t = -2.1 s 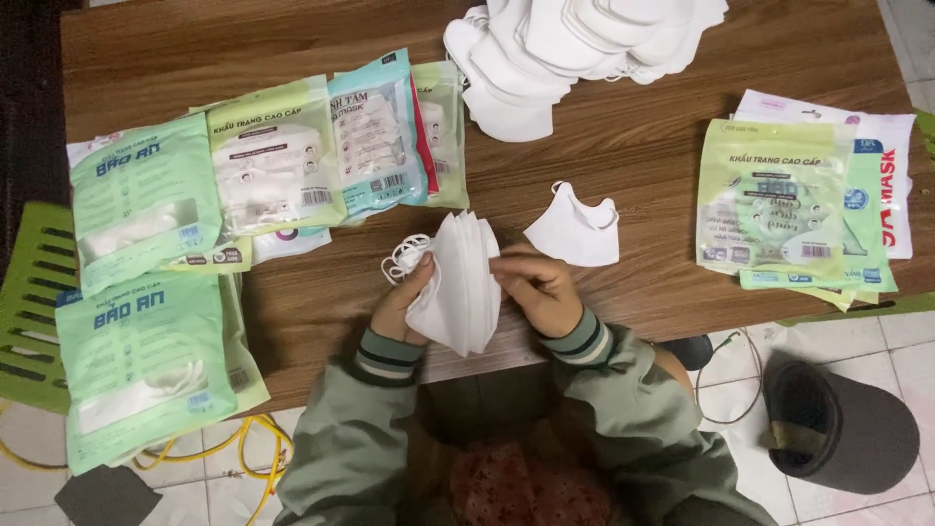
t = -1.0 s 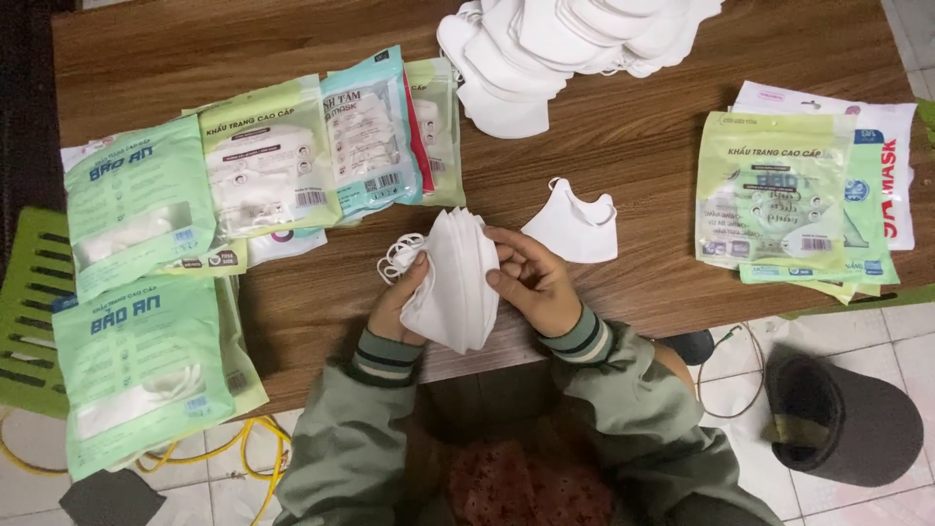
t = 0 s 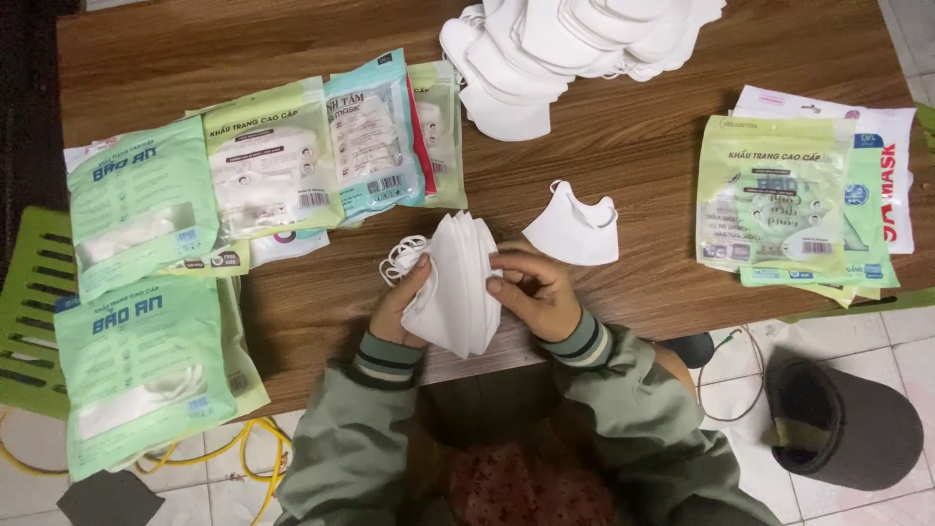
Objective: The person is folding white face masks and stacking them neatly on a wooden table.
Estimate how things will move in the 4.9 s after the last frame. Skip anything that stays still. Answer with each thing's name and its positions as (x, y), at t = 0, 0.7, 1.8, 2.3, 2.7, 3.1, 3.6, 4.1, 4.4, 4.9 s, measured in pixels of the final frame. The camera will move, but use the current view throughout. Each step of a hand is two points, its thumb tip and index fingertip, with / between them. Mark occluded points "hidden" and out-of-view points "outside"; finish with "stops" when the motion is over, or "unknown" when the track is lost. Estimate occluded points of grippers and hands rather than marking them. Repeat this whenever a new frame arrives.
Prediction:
stack of folded white masks: (454, 283) (455, 283) (457, 284) (457, 283) (458, 283) (459, 283) (459, 282) (459, 282) (461, 281) (470, 264)
left hand: (424, 262)/(446, 249) (426, 263)/(446, 248) (425, 264)/(448, 250) (428, 265)/(447, 249) (426, 266)/(447, 249) (431, 265)/(449, 246) (432, 265)/(449, 247) (432, 265)/(450, 246) (439, 260)/(453, 243) (365, 236)/(427, 213)
right hand: (491, 284)/(483, 262) (500, 279)/(488, 256) (497, 287)/(489, 252) (501, 278)/(489, 257) (497, 284)/(489, 259) (498, 275)/(483, 253) (497, 274)/(496, 228) (499, 281)/(490, 254) (494, 273)/(498, 220) (500, 257)/(509, 217)

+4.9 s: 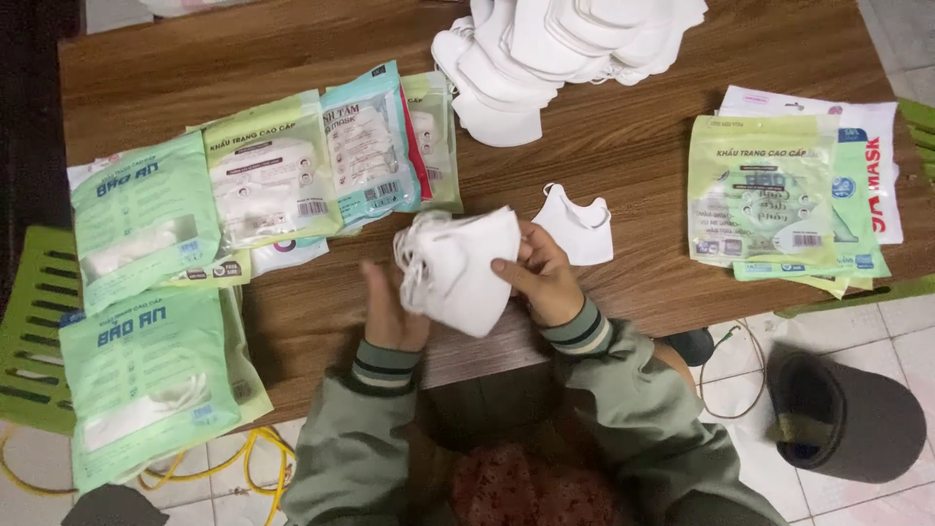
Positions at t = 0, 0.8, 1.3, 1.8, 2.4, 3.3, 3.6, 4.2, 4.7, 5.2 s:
stack of folded white masks: (462, 269) (452, 260) (452, 262) (457, 260) (483, 272) (479, 269) (498, 269) (486, 252) (480, 248) (476, 249)
single white mask: (577, 229) (577, 229) (577, 229) (577, 229) (606, 163) (489, 291) hidden hidden hidden hidden
yellow-green mask pouch: (761, 191) (761, 191) (761, 191) (761, 191) (761, 191) (761, 191) (761, 191) (761, 191) (761, 191) (772, 172)
left hand: (358, 244)/(419, 221) (458, 273)/(419, 235) (459, 274)/(423, 238) (460, 271)/(429, 235) (461, 258)/(456, 240) (476, 278)/(457, 242) (485, 299)/(464, 225) (517, 287)/(437, 217) (479, 278)/(452, 244) (479, 276)/(458, 232)
right hand: (491, 261)/(499, 222) (559, 220)/(566, 191) (685, 245)/(721, 198) (629, 217)/(641, 182) (607, 183)/(609, 173) (504, 289)/(520, 230) (519, 233)/(492, 232) (501, 271)/(512, 234) (664, 204)/(709, 169) (683, 225)/(697, 180)

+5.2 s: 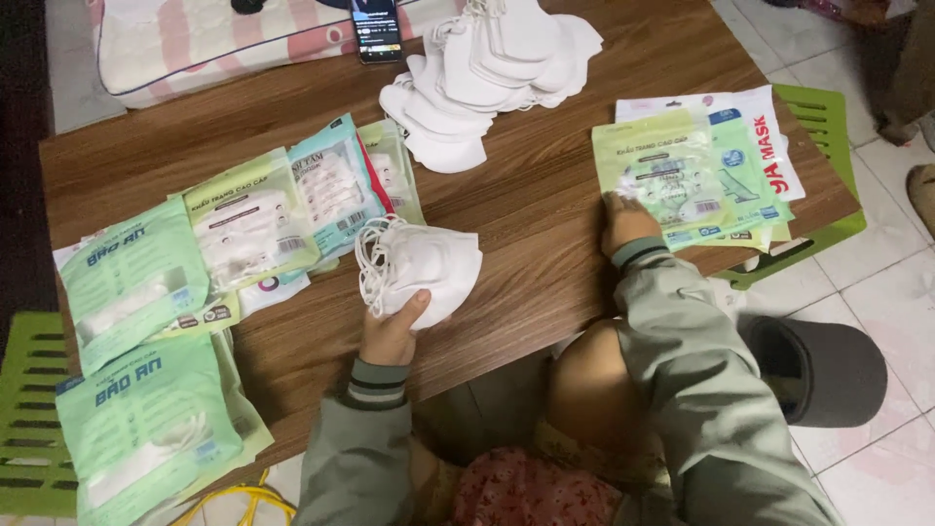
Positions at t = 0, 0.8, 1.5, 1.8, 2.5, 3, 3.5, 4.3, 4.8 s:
stack of folded white masks: (424, 269) (412, 272) (414, 266) (453, 276) (554, 243) (535, 263) (535, 265) (534, 263) (476, 303)
yellow-green mask pouch: (657, 172) (637, 156) (497, 253) (494, 242) (466, 286) (454, 299) (445, 314) (411, 312) (403, 314)
left hand: (429, 290)/(407, 258) (417, 291)/(401, 257) (416, 290)/(405, 261) (453, 300)/(440, 275) (497, 332)/(469, 308) (495, 335)/(501, 314) (481, 317)/(442, 302) (475, 303)/(446, 291) (452, 305)/(442, 300)
right hand: (609, 232)/(612, 193) (617, 209)/(620, 203) (545, 220)/(524, 213) (494, 321)/(478, 293) (563, 246)/(567, 223) (544, 266)/(549, 246) (544, 264)/(545, 241) (540, 260)/(541, 240) (481, 288)/(479, 277)

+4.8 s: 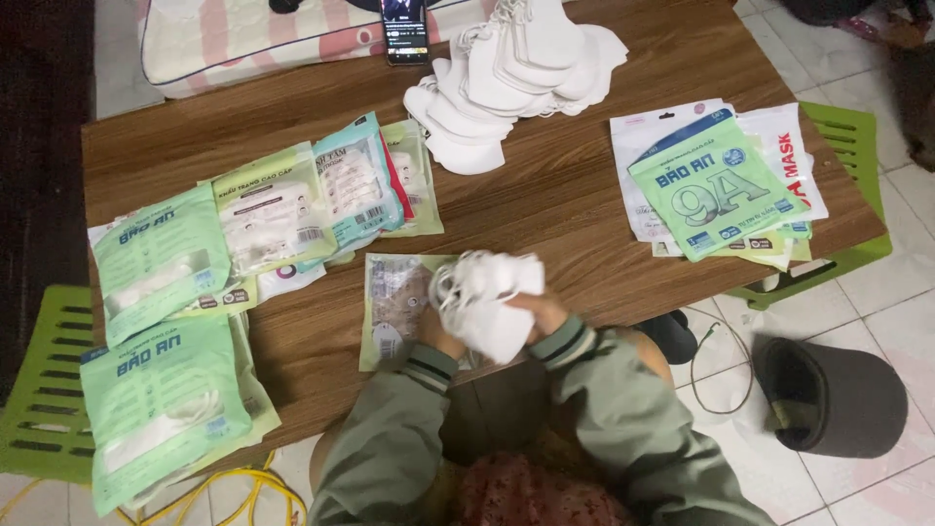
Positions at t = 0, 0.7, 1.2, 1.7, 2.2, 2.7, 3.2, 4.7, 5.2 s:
stack of folded white masks: (489, 302) (484, 309) (486, 307) (485, 307) (481, 326) (468, 289) (447, 316) (457, 280) (345, 181)
yellow-green mask pouch: (416, 310) (414, 313) (415, 315) (411, 308) (414, 325) (419, 285) (421, 324) (464, 259) (338, 161)
left hand: (466, 304)/(456, 298) (455, 296)/(450, 298) (466, 298)/(458, 299) (462, 301)/(452, 279) (460, 297)/(456, 281) (463, 294)/(458, 283) (459, 297)/(454, 280) (430, 281)/(394, 265) (377, 304)/(322, 307)
right hand: (495, 288)/(494, 277) (483, 300)/(484, 276) (478, 306)/(484, 275) (471, 299)/(471, 292) (468, 312)/(457, 308) (473, 288)/(472, 277) (467, 326)/(458, 318) (478, 278)/(481, 252) (346, 150)/(404, 124)

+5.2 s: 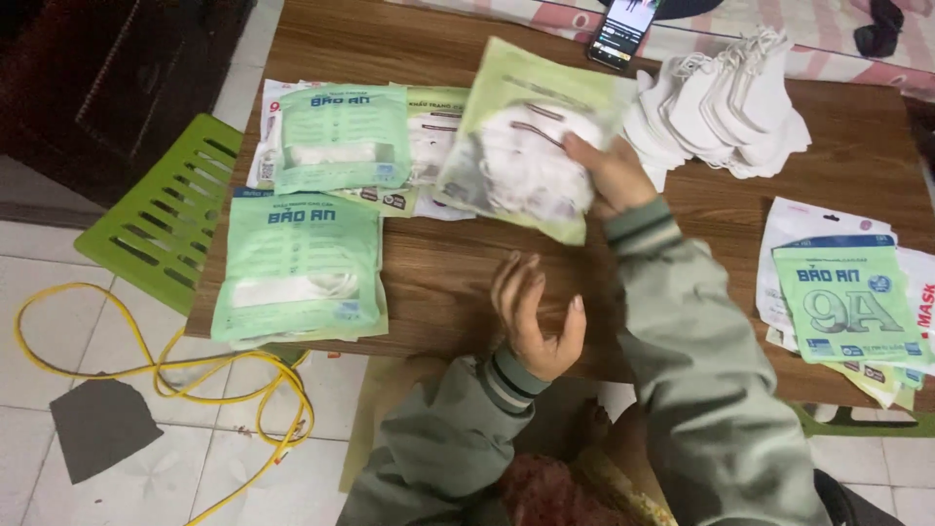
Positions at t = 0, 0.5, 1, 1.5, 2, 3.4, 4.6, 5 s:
stack of folded white masks: (529, 161) (476, 168) (452, 172) (452, 172) (452, 172) hidden hidden hidden
yellow-green mask pouch: (533, 140) (477, 163) (459, 174) stops
bunch of white masks: hidden (767, 89) (767, 89) (776, 84) (817, 66) (833, 252) stops
single white mask: hidden hidden hidden hidden hidden (638, 304) (586, 319) (581, 316)
left hand: (579, 292)/(545, 272) (571, 292)/(532, 268) (579, 293)/(558, 259) (587, 298)/(579, 262) (586, 303)/(578, 266) (607, 294)/(590, 262) (562, 279)/(570, 280) (556, 277)/(564, 278)
right hand: (567, 134)/(607, 133) (520, 143)/(544, 105) (683, 190)/(695, 170) (696, 155)/(758, 86) (776, 120)/(804, 81) (652, 280)/(663, 271) (673, 258)/(709, 235) (706, 252)/(719, 245)

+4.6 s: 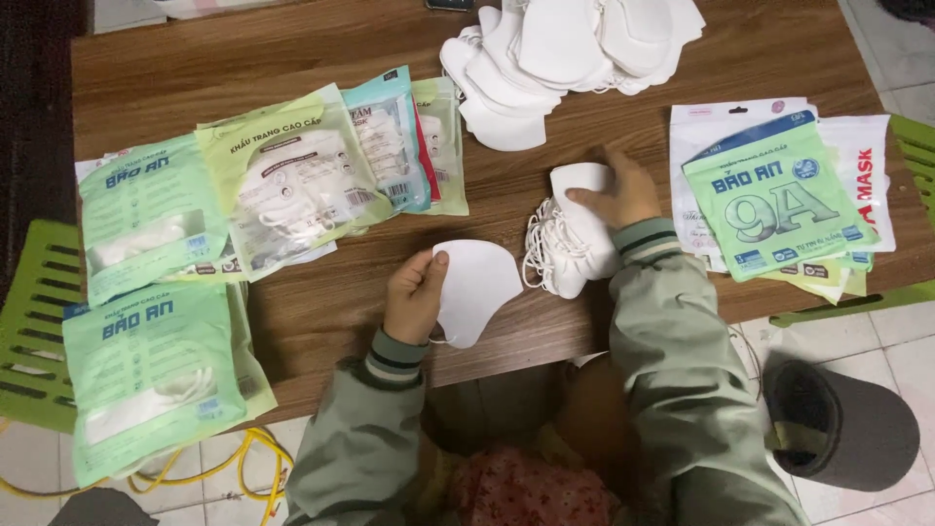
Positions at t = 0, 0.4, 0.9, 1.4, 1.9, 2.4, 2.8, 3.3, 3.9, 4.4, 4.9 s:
single white mask: (475, 289) (472, 286) (470, 287) (468, 286) (455, 286) (470, 287) (472, 285) (471, 286) (462, 283) (453, 285) (451, 286)
single white mask: hidden hidden hidden (584, 201) (495, 285) (484, 283) (475, 283) (474, 285) (465, 282) (456, 280) (454, 280)
single white mask: hidden hidden hidden hidden hidden hidden (585, 199) (582, 201) (531, 265) (509, 286) (490, 284)
right hand: (565, 189)/(604, 149) (594, 175)/(605, 164) (598, 178)/(597, 161) (607, 171)/(614, 170) (507, 238)/(507, 228) (490, 249)/(491, 241) (574, 185)/(595, 153) (577, 193)/(610, 159) (540, 215)/(549, 200) (512, 236)/(511, 227) (500, 236)/(504, 229)

